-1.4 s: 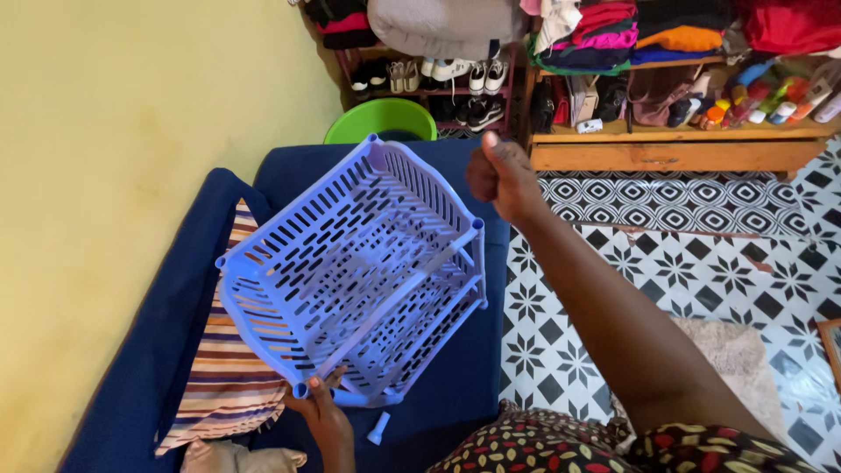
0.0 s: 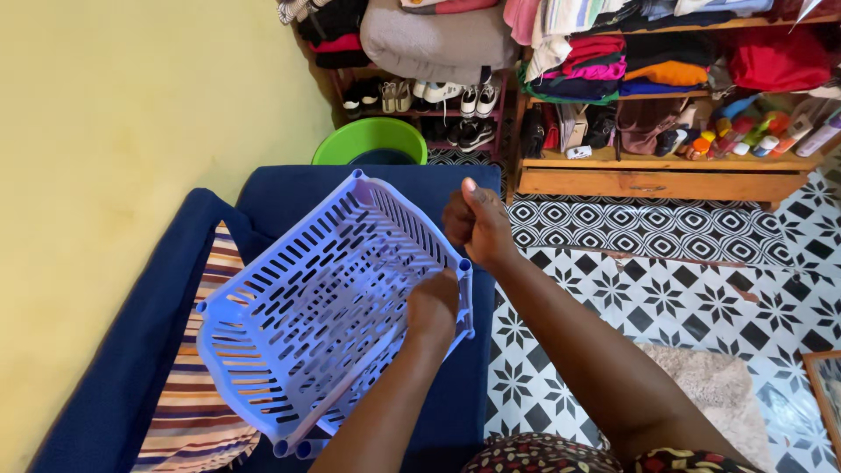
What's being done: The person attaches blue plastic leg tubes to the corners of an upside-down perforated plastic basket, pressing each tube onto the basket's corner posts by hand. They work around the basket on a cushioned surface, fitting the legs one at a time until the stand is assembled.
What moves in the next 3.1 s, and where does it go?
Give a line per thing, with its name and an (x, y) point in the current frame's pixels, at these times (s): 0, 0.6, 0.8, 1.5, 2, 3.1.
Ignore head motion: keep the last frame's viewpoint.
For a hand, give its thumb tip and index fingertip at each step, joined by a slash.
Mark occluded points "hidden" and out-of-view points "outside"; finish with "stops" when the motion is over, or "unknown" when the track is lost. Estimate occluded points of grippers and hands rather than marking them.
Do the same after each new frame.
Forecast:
blue perforated plastic basket stand: (336, 309) (339, 309) (336, 308) (361, 291) (364, 304) (361, 305)
left hand: (445, 288)/(446, 287) (448, 288)/(450, 292) (450, 288)/(453, 291) (398, 363)/(359, 324) (349, 423)/(300, 409) (342, 416)/(311, 410)
right hand: (472, 191)/(478, 223) (468, 193)/(474, 225) (448, 216)/(459, 245) (443, 235)/(457, 256) (366, 419)/(352, 402) (362, 396)/(353, 385)

